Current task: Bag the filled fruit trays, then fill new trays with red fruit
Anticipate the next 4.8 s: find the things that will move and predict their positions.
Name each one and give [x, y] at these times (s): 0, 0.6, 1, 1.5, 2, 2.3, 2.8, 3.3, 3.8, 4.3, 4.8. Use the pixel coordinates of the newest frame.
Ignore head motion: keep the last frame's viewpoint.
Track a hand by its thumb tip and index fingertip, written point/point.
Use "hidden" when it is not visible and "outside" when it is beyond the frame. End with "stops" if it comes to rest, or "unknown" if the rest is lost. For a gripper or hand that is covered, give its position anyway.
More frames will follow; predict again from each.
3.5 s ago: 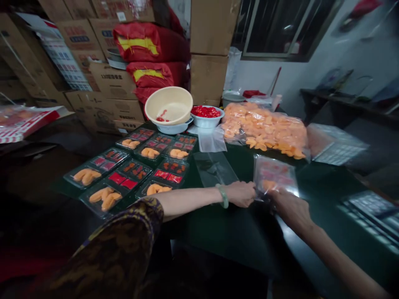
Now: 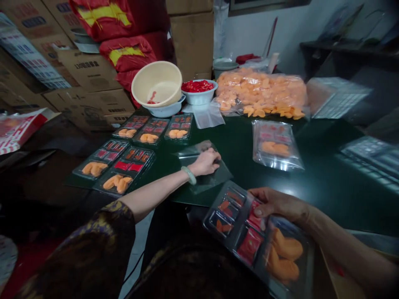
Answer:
filled clear fruit tray: [259, 237] [251, 221] [249, 221] [246, 221] [244, 229] [243, 227] [242, 221] [230, 205] [217, 188] [200, 156] [191, 155]
clear plastic bag: [204, 164] [221, 157] [219, 154] [215, 160] [211, 166] [214, 163] [228, 163] [218, 165] [213, 161] [199, 150] [190, 152]
left hand: [220, 165]/[221, 162] [224, 161]/[227, 156] [201, 180]/[210, 182] [208, 171]/[203, 175] [219, 178]/[216, 183] [228, 182]/[224, 189] [210, 172]/[208, 175] [203, 182]/[209, 181] [197, 177]/[203, 181] [190, 173]/[194, 178] [181, 176]/[187, 176]
right hand: [254, 215]/[247, 207] [242, 198]/[249, 198] [242, 199]/[251, 198] [244, 198]/[248, 198] [238, 204]/[239, 200] [241, 203]/[243, 179] [246, 199]/[244, 181] [237, 187]/[243, 177] [224, 216]/[220, 189] [205, 172]/[211, 162] [194, 176]/[197, 174]

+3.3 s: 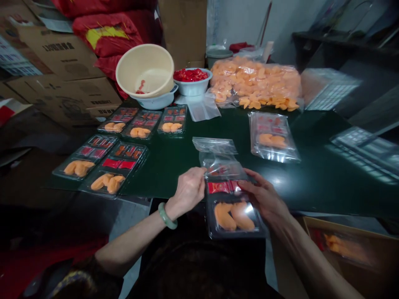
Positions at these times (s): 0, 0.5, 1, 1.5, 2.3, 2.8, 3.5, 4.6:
filled clear fruit tray: [232, 199] [218, 184] [200, 151] [191, 151] [214, 148] [208, 147] [273, 131] [272, 133]
clear plastic bag: [218, 159] [213, 156] [198, 145] [190, 147] [214, 146] [208, 146] [273, 129] [272, 133]
left hand: [202, 178]/[208, 176] [196, 172]/[202, 176] [188, 168]/[192, 173] [178, 172]/[184, 172] [195, 178]/[202, 181] [203, 148]/[200, 154] [281, 127]/[273, 123] [182, 136]/[182, 134]
right hand: [237, 181]/[242, 170] [225, 210]/[219, 183] [203, 167]/[209, 156] [191, 171]/[195, 169] [200, 165]/[203, 158] [202, 164]/[204, 168] [286, 140]/[287, 134] unknown

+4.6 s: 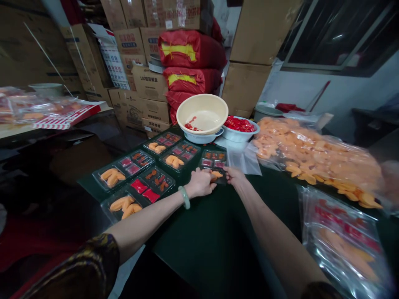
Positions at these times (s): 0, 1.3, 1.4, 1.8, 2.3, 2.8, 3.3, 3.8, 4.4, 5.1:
filled clear fruit tray: [213, 165] [254, 246] [254, 245] [254, 242] [270, 287] outside outside outside outside outside
clear plastic bag: hidden [244, 160] [245, 160] [245, 161] [252, 190] [231, 192] [234, 198] [245, 214] [240, 225] [233, 228]
left hand: [216, 185]/[215, 181] [254, 167]/[253, 165] [251, 165]/[250, 163] [246, 164]/[237, 166] [253, 206]/[240, 205] [253, 246]/[238, 246] [247, 241]/[236, 242] [235, 213]/[232, 216] [236, 230]/[236, 237] [221, 242]/[236, 234]

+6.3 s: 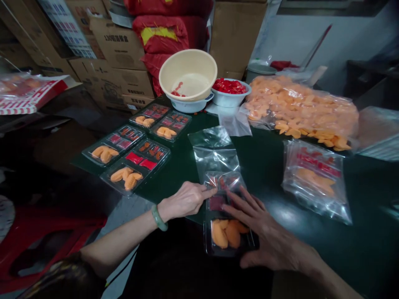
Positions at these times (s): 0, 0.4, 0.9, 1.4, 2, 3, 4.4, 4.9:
filled clear fruit tray: [227, 213] [215, 200] [208, 190] [210, 181] [212, 160] [213, 161] [331, 173] [317, 176]
clear plastic bag: [216, 162] [216, 169] [211, 174] [212, 171] [212, 156] [213, 159] [331, 171] [317, 174]
left hand: [202, 196]/[217, 191] [200, 188]/[213, 182] [198, 209]/[202, 179] [207, 216]/[204, 187] [198, 183]/[198, 168] [185, 197]/[189, 195] [310, 183]/[315, 187] [180, 153]/[183, 152]
right hand: [237, 247]/[225, 199] [222, 235]/[218, 208] [226, 202]/[226, 187] [211, 218]/[218, 192] [215, 178]/[220, 184] [202, 175]/[203, 176] [339, 204]/[337, 191] [219, 190]/[215, 184]

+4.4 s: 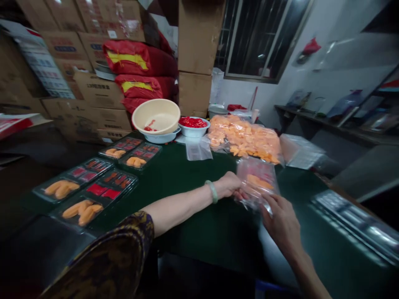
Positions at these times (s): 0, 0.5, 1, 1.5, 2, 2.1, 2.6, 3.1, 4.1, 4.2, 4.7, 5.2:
filled clear fruit tray: [95, 198] [95, 198] [100, 200] [158, 201] [165, 202] [166, 202] [165, 200] [163, 201] [156, 202] stops
clear plastic tray lid: [95, 196] [95, 196] [101, 198] [161, 199] [132, 178] [125, 180] [115, 181] [114, 181] [117, 178] [117, 178] [125, 177] [159, 189]
left hand: [245, 190]/[248, 192] [143, 178]/[147, 178] [92, 209]/[89, 197] [162, 231]/[157, 204] [116, 194]/[125, 187] [110, 195]/[118, 189] [99, 197]/[109, 193] [95, 200]/[103, 197] [97, 200]/[106, 197] [98, 200]/[106, 197] [104, 201]/[112, 198] [146, 216]/[156, 193]
right hand: [264, 203]/[263, 194] [175, 207]/[175, 203] [121, 198]/[123, 197] [168, 197]/[178, 195] [176, 195]/[178, 195] [178, 196]/[180, 198] [178, 191]/[178, 194] [161, 194]/[166, 194] [161, 190]/[160, 195] [162, 194]/[161, 198] [160, 197]/[158, 196] [189, 190]/[184, 182]

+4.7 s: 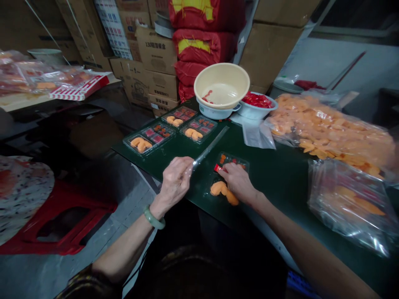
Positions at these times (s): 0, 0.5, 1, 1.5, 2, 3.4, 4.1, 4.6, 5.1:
filled clear fruit tray: [228, 179] [234, 181] [233, 180] [241, 186] [279, 205] [279, 260] [279, 265] [270, 239] [258, 217]
clear plastic tray lid: [207, 149] [233, 170] [231, 178] [239, 184] [276, 206] [273, 255] [273, 260] [265, 235] [256, 214]
clear plastic bag: hidden hidden hidden hidden [261, 134] [260, 176] [259, 181] [260, 179] [254, 175]
left hand: [191, 168]/[196, 167] [220, 192]/[231, 174] [237, 190]/[229, 177] [235, 169]/[228, 167] [264, 151]/[263, 147] [270, 189]/[257, 190] [248, 186]/[244, 187] [239, 192]/[248, 190] [233, 193]/[241, 196]
right hand: [224, 176]/[219, 173] [262, 179]/[253, 169] [243, 180]/[246, 172] [252, 174]/[245, 178] [287, 194]/[283, 196] [281, 229]/[268, 215] [290, 235]/[279, 207] [284, 219]/[280, 203] [258, 250]/[259, 219]

